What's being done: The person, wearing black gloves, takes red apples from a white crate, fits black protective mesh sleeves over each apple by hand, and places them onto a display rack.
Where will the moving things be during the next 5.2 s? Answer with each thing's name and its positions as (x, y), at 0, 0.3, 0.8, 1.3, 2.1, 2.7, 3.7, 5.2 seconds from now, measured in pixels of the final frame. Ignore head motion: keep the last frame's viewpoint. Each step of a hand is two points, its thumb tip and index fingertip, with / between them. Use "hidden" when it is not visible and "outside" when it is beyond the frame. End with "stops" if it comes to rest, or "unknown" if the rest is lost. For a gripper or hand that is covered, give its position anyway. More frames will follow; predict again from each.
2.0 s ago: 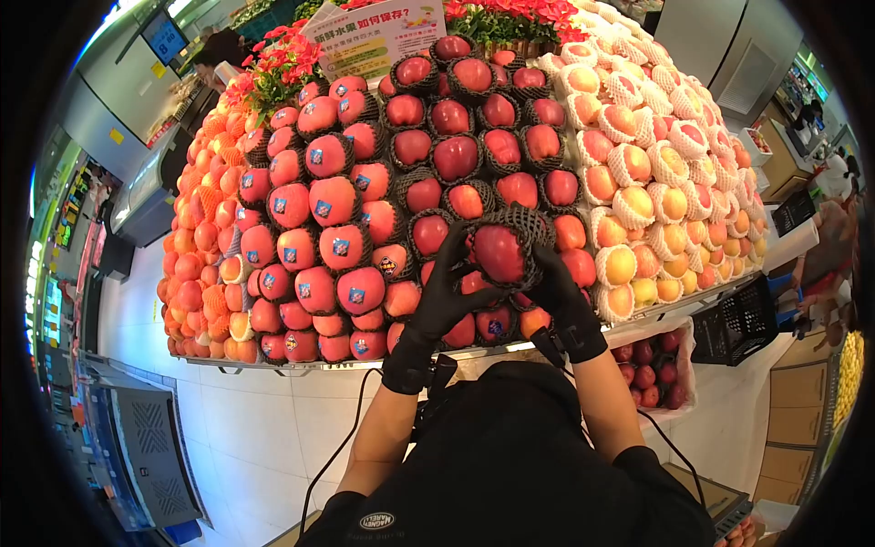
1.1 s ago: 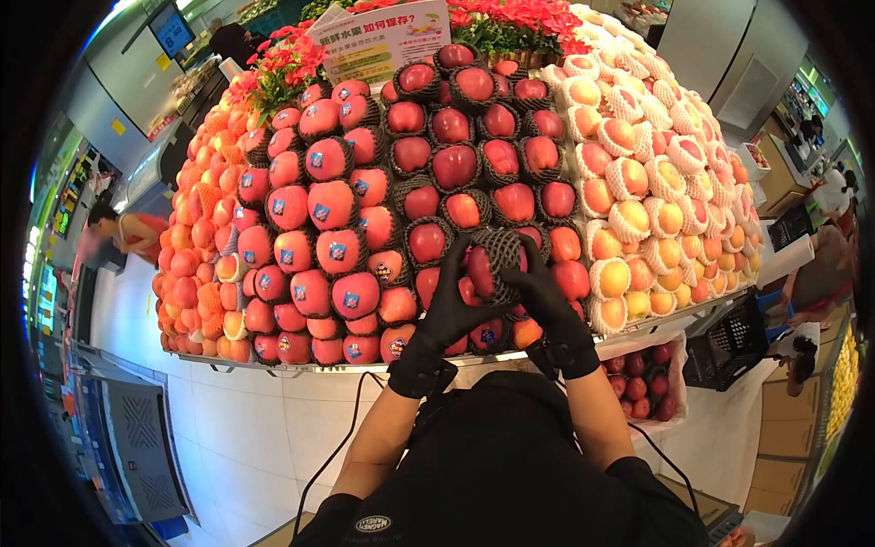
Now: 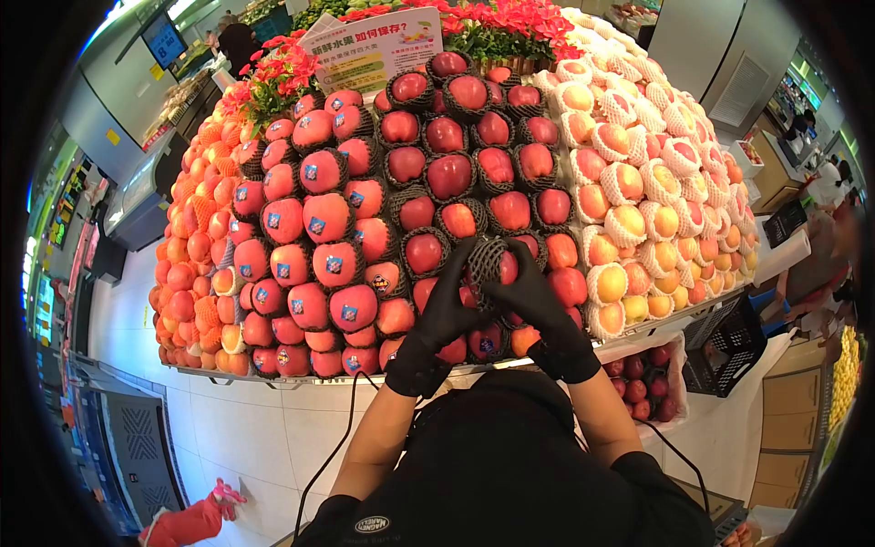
red apple in black mesh sleeve: (495, 267) (523, 232) (544, 145) (524, 75) (486, 60) stops
left hand: (502, 315)/(478, 243) (473, 303)/(446, 252) (445, 300)/(430, 270) (443, 303)/(429, 282) (445, 318)/(429, 297) (439, 315)/(422, 295) (418, 309)/(412, 293) (375, 311)/(382, 305)
right hand: (485, 287)/(502, 242) (509, 248)/(532, 208) (536, 156)/(555, 121) (513, 82)/(532, 58) (477, 69)/(492, 49) (492, 57)/(507, 45) (550, 214)/(550, 213) (554, 316)/(548, 314)

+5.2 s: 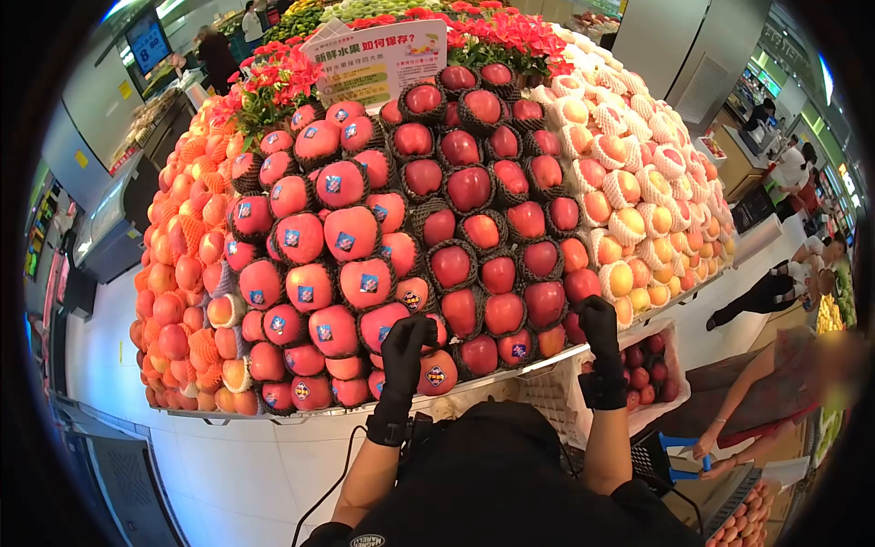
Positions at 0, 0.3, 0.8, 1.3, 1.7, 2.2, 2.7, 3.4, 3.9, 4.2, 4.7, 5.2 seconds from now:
large red apple: hidden hidden (587, 371) (587, 371) (587, 371) (587, 371) (587, 371) (588, 370) (584, 371) (587, 370) (584, 371) (614, 377)
left hand: (421, 328)/(425, 321) (422, 331)/(427, 327) (446, 324)/(451, 320) (490, 314)/(492, 310) (513, 310)/(515, 307) (524, 311)/(526, 309) (545, 309)/(545, 310) (555, 315)/(554, 314) (557, 318)/(555, 318) unknown
right hand: (583, 313)/(578, 311) (591, 324)/(587, 329) (608, 317)/(602, 323) (631, 325)/(625, 328) (619, 354)/(617, 358) (598, 374)/(597, 379) (581, 400)/(581, 391) (591, 366)/(588, 368) (590, 366)/(582, 370) (592, 366)/(583, 369) (585, 368)/(578, 373) (622, 375)/(611, 376)

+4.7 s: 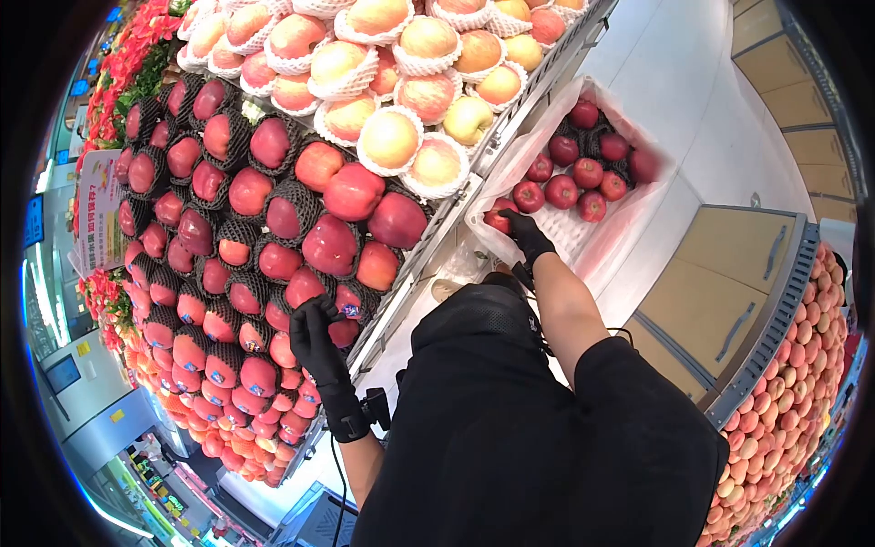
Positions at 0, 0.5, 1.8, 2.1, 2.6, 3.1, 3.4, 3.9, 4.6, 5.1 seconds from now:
large red apple: (500, 216) (523, 222) (318, 250) (297, 286) (280, 313) (272, 342) (268, 347) (254, 333) (256, 349) (269, 325)
left hand: (311, 309)/(318, 301) (296, 320)/(304, 310) (293, 334)/(288, 322) (316, 330)/(281, 303) (324, 335)/(265, 305) (315, 355)/(261, 318) (313, 363)/(257, 324) (301, 347)/(251, 319) (300, 348)/(240, 332) (300, 352)/(240, 329)
right hand: (500, 212)/(503, 215) (535, 212)/(529, 212) (330, 230)/(328, 210) (305, 266)/(303, 248) (291, 293)/(291, 263) (280, 302)/(278, 292) (274, 318)/(274, 293) (273, 326)/(255, 282) (263, 327)/(250, 286) (295, 287)/(287, 270)

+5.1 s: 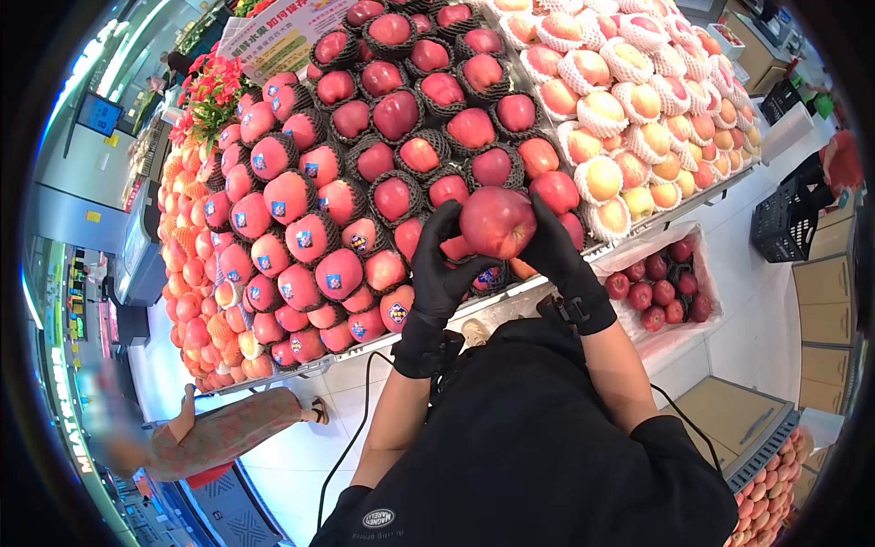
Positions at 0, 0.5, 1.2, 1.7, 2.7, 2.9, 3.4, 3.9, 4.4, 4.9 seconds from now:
large red apple: (498, 222) (486, 215) (482, 220) (477, 211) (468, 229) (461, 228) (452, 231) (451, 248) (439, 262) (456, 264)
left hand: (497, 263)/(455, 205) (494, 255)/(449, 198) (468, 241)/(451, 210) (468, 237)/(452, 206) (493, 260)/(439, 200) (471, 247)/(440, 212) (489, 260)/(446, 216) (479, 277)/(450, 236) (461, 291)/(439, 245) (469, 289)/(451, 237)
right hand: (517, 215)/(510, 201) (525, 207)/(497, 200) (510, 214)/(497, 194) (512, 206)/(494, 190) (481, 261)/(485, 191) (492, 243)/(489, 191) (491, 245)/(484, 209) (476, 255)/(476, 221) (475, 276)/(475, 241) (484, 274)/(484, 248)

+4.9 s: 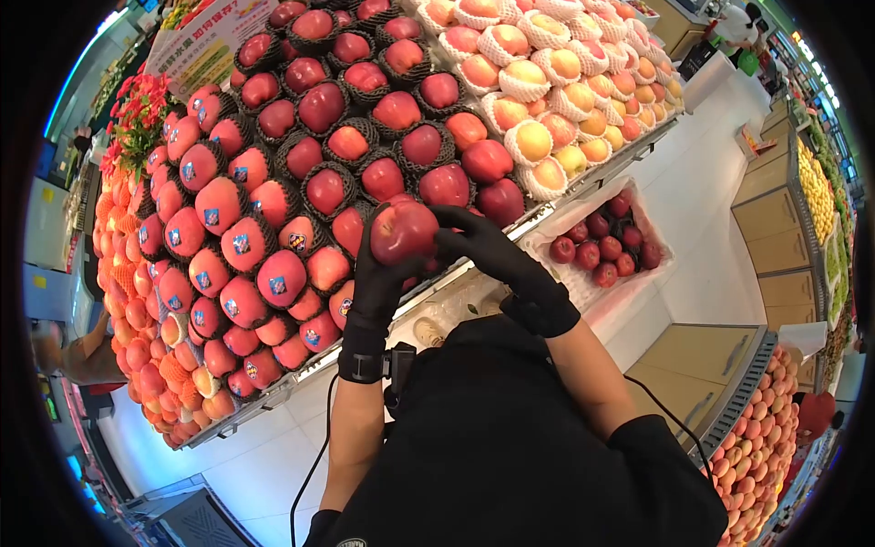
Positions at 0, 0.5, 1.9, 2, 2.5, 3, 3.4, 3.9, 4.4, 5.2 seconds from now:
large red apple: (403, 234) (456, 216) (415, 247) (413, 248) (423, 248) (418, 250) (423, 241) (442, 234) (429, 249) (366, 246)
black mesh sleeve: hidden hidden (635, 254) (635, 254) (635, 252) (627, 249) (638, 248) (627, 212) (628, 187) (575, 138)
left hand: (423, 254)/(394, 208) (482, 248)/(439, 193) (436, 278)/(415, 249) (432, 281)/(410, 249) (443, 281)/(421, 249) (435, 281)/(414, 251) (442, 270)/(422, 247) (453, 258)/(438, 236) (441, 272)/(418, 244) (379, 270)/(359, 244)
right hand: (435, 237)/(428, 215) (514, 210)/(500, 217) (621, 259)/(621, 255) (622, 259)/(622, 258) (632, 254)/(633, 249) (623, 253)/(626, 247) (637, 247)/(638, 246) (634, 233)/(636, 224) (639, 207)/(637, 195) (581, 168)/(576, 158)

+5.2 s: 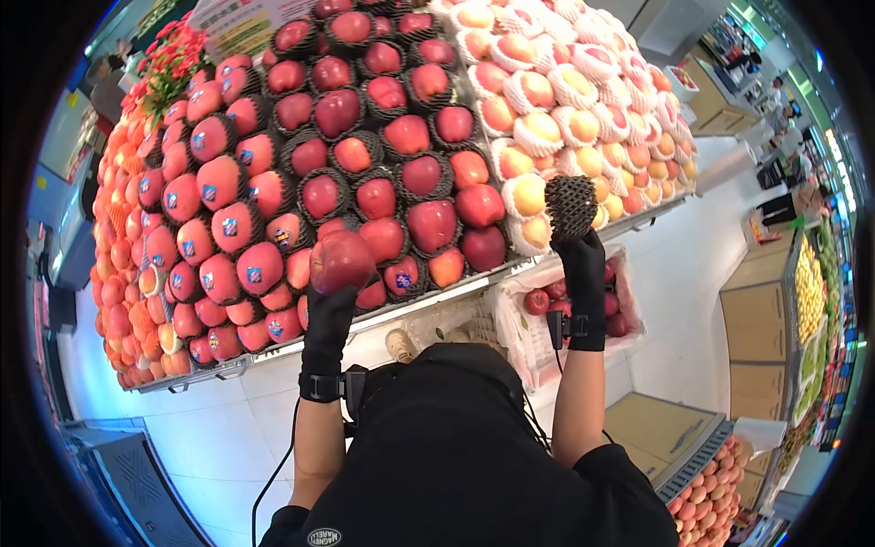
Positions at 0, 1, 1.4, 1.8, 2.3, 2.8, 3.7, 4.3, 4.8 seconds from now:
large red apple: (342, 263) (276, 259) (274, 263) (289, 254) (306, 262) (303, 261) (276, 260) (333, 231) (336, 241)
black mesh sleeve: (570, 205) (393, 183) (358, 211) (340, 218) (311, 231) (313, 250) (302, 269) (303, 258) (313, 257)
left hand: (348, 289)/(336, 258) (287, 281)/(273, 244) (273, 287)/(267, 251) (283, 277)/(289, 249) (290, 287)/(303, 251) (314, 288)/(309, 269) (282, 271)/(286, 242) (289, 256)/(291, 249) (308, 261)/(300, 217)
right hand: (567, 236)/(565, 225) (401, 208)/(405, 181) (373, 217)/(361, 193) (357, 232)/(351, 199) (309, 264)/(295, 224) (326, 236)/(309, 213) (286, 294)/(291, 234) (320, 264)/(329, 217) (328, 260)/(349, 216)

